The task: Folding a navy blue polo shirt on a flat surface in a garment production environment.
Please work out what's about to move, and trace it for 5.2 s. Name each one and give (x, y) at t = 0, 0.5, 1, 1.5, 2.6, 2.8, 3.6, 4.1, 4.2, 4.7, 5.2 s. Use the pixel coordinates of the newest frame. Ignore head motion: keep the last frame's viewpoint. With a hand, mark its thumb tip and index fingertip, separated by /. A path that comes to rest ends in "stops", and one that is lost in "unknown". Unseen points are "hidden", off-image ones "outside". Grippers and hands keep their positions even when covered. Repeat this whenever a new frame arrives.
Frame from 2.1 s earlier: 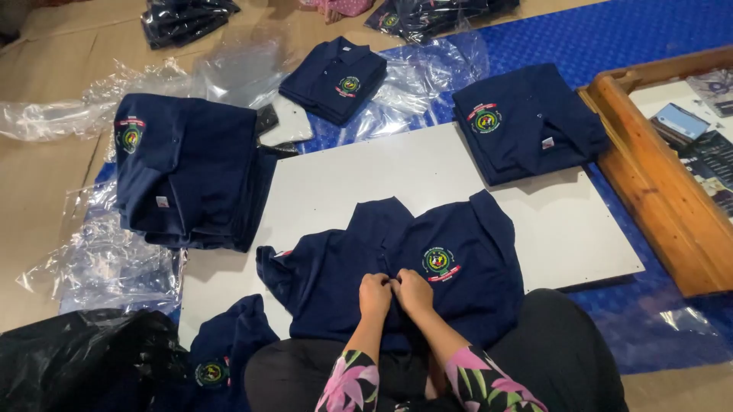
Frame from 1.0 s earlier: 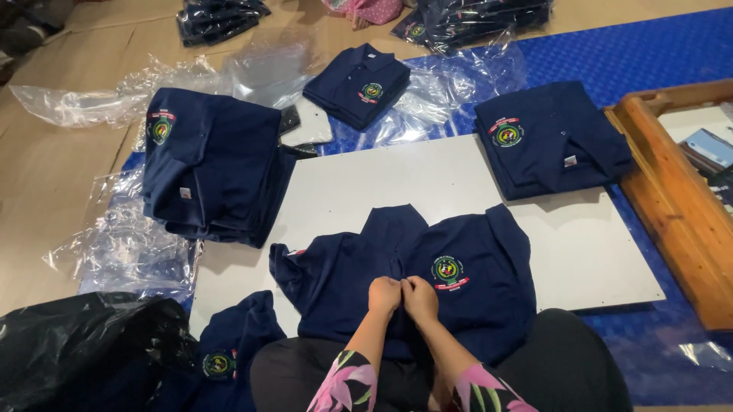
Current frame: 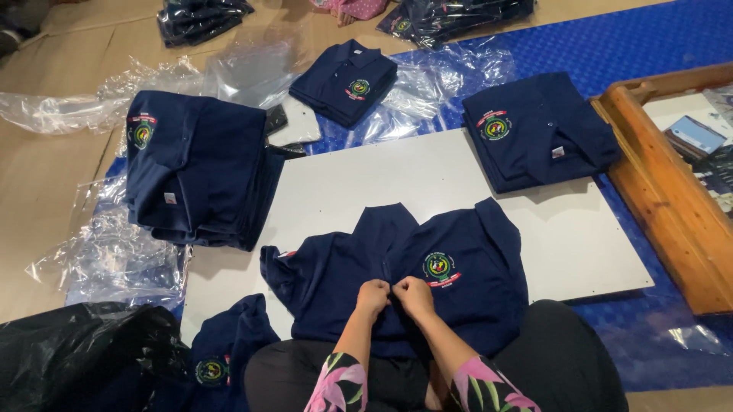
left hand: (388, 288)/(391, 288) (397, 284)/(390, 290) (389, 286)/(387, 289) (386, 287)/(384, 287) (383, 261)/(386, 259) (384, 265)/(386, 259) (379, 259)/(381, 261) (384, 262)/(383, 260) (384, 265)/(384, 261) (380, 259)/(382, 257) (383, 253)/(381, 256)
right hand: (395, 288)/(396, 289) (396, 289)/(400, 290) (392, 292)/(396, 293) (392, 283)/(395, 288) (401, 263)/(399, 259) (390, 268)/(398, 256) (390, 261)/(392, 262) stops

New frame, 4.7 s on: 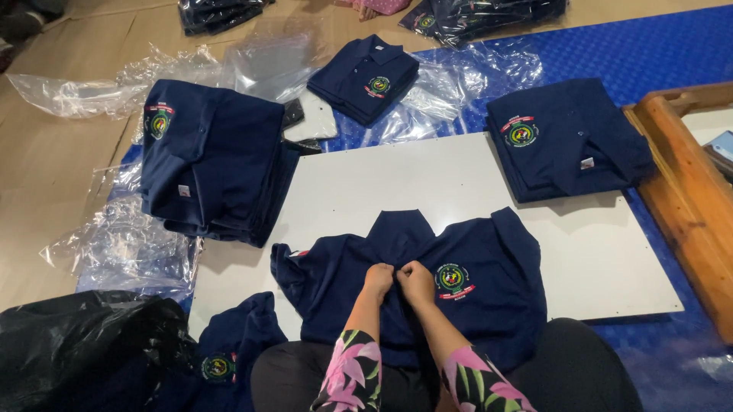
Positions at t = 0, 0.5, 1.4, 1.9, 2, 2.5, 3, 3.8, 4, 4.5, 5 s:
left hand: (392, 268)/(394, 266) (396, 262)/(393, 265) (396, 270)/(392, 267) (416, 298)/(397, 273) (413, 294)/(397, 275) (390, 250)/(391, 243) (416, 244)/(412, 239) (421, 270)/(419, 255) (412, 233)/(411, 217) (409, 218)/(409, 210) (411, 230)/(400, 213)
right hand: (400, 274)/(403, 272) (398, 273)/(402, 272) (402, 267)/(402, 271) (449, 269)/(469, 245) (448, 270)/(469, 245) (412, 258)/(417, 245) (422, 243)/(425, 247) (422, 227)/(424, 226) (430, 226)/(432, 227) (441, 230)/(442, 222) (436, 238)/(443, 228)

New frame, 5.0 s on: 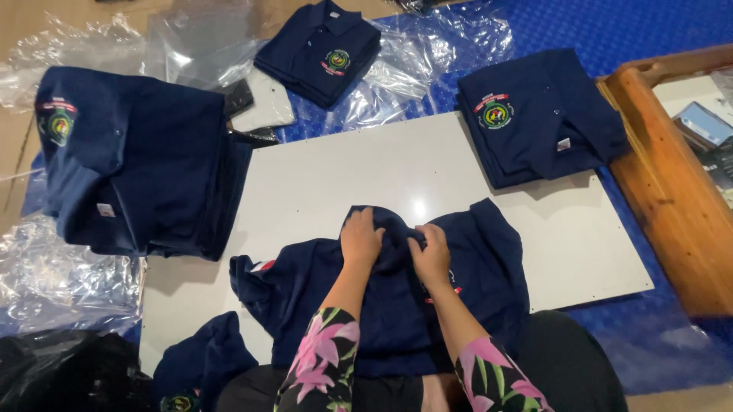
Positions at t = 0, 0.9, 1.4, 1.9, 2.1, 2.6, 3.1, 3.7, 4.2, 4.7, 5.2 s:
navy blue polo shirt: (394, 293) (393, 300) (395, 299) (393, 298) (392, 298) (395, 298) (391, 294) (395, 295) (393, 292) (393, 299) (472, 232)
left hand: (382, 231)/(369, 213) (345, 247)/(345, 246) (323, 251)/(335, 252) (341, 249)/(340, 244) (340, 242)/(333, 230) (401, 284)/(399, 262) (413, 305)/(408, 273) (364, 268)/(359, 247) (298, 244)/(294, 230) (306, 261)/(302, 264) (367, 154)/(366, 149)
right hand: (409, 239)/(417, 227) (401, 225)/(392, 224) (412, 224)/(403, 218) (359, 266)/(354, 244) (360, 267)/(365, 273) (424, 222)/(410, 218) (420, 214)/(412, 196) (445, 235)/(444, 233) (465, 221)/(461, 207) (455, 272)/(462, 258) (586, 238)/(602, 220)

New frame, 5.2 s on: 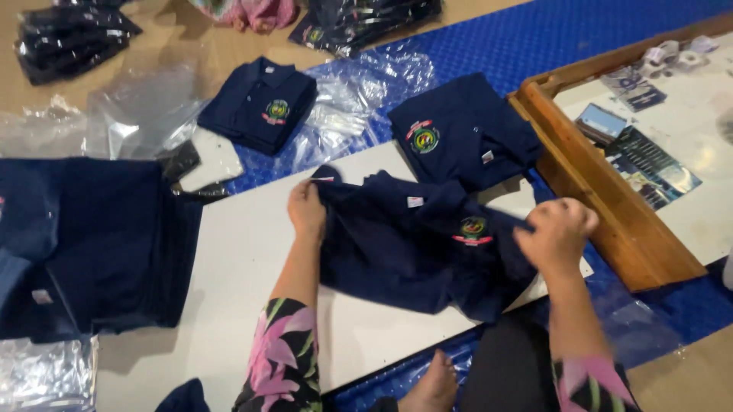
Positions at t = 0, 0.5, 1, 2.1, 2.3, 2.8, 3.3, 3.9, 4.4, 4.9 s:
navy blue polo shirt: (418, 246) (356, 280) (344, 270) (323, 254) (319, 262) (326, 271) (332, 274) (338, 275) (340, 278) (351, 280)
left hand: (310, 189)/(310, 184) (186, 272)/(175, 264) (270, 286)/(241, 280) (220, 356)/(219, 375) (226, 396)/(206, 366) (212, 378)/(200, 371) (207, 374)/(209, 374) (185, 387)/(185, 381) (210, 375)/(206, 380) (221, 379)/(219, 383)
right hand: (516, 235)/(525, 216) (338, 361)/(335, 370) (370, 219)/(369, 196) (457, 280)/(470, 266) (459, 272)/(468, 275) (486, 276)/(486, 272) (480, 281)/(487, 283) (496, 280)/(498, 278) (481, 284)/(495, 278) (507, 287)/(507, 264)

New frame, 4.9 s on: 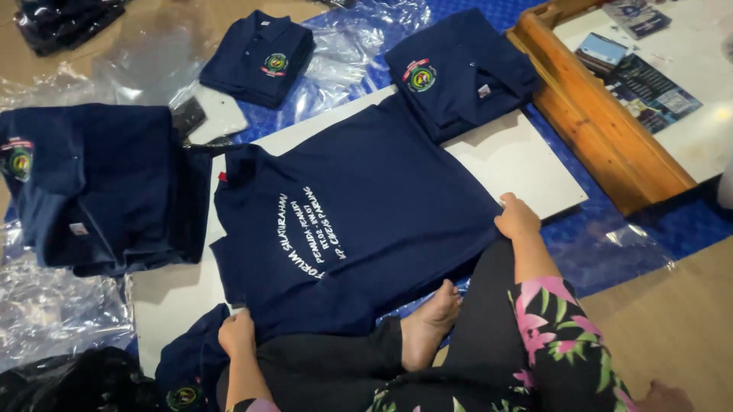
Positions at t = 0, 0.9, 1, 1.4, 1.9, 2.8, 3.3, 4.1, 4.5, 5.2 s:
navy blue polo shirt: (355, 220) (334, 212) (335, 211) (333, 201) (331, 199) (345, 200) (331, 206) (344, 207) (351, 209) (351, 207)
left hand: (244, 311)/(243, 317) (211, 253)/(204, 253) (230, 234)/(220, 228) (256, 211)/(235, 205) (260, 188)/(238, 175) (260, 207)/(245, 196) (292, 310)/(286, 303) (238, 302)/(234, 308) (220, 292)/(228, 291) (234, 266)/(228, 273)
right hand: (503, 217)/(503, 198) (403, 153)/(408, 146) (385, 145)/(385, 139) (368, 128)/(379, 110) (360, 127)/(358, 120) (489, 141)/(485, 153) (443, 220)/(442, 213) (468, 207)/(484, 202) (471, 197)/(484, 177) (442, 201)/(457, 182)

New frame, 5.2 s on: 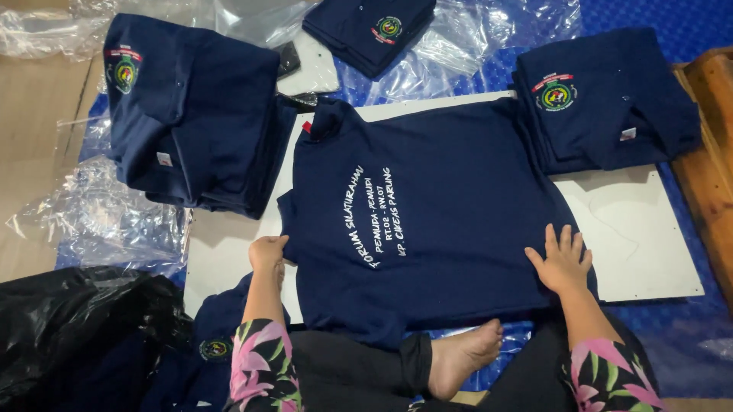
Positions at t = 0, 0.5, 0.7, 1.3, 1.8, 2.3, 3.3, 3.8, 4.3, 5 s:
navy blue polo shirt: (426, 217) (422, 216) (419, 214) (422, 219) (424, 222) (432, 236) (418, 200) (417, 221) (419, 222) (427, 223)
left hand: (290, 238)/(281, 243) (285, 203)/(283, 210) (279, 204)/(276, 212) (290, 226)/(279, 227) (343, 335)/(335, 322) (310, 330)/(311, 330) (302, 263)/(296, 261) (293, 279)/(287, 279) (295, 277)/(288, 277) (300, 284)/(291, 282)
right hand: (529, 245)/(551, 228) (528, 243)/(550, 227) (529, 244)/(550, 227) (527, 244)/(549, 226) (561, 281)/(583, 277) (587, 293)/(579, 285) (548, 213)/(559, 211) (566, 233)/(576, 242) (569, 241)/(581, 250) (351, 232)/(353, 209)

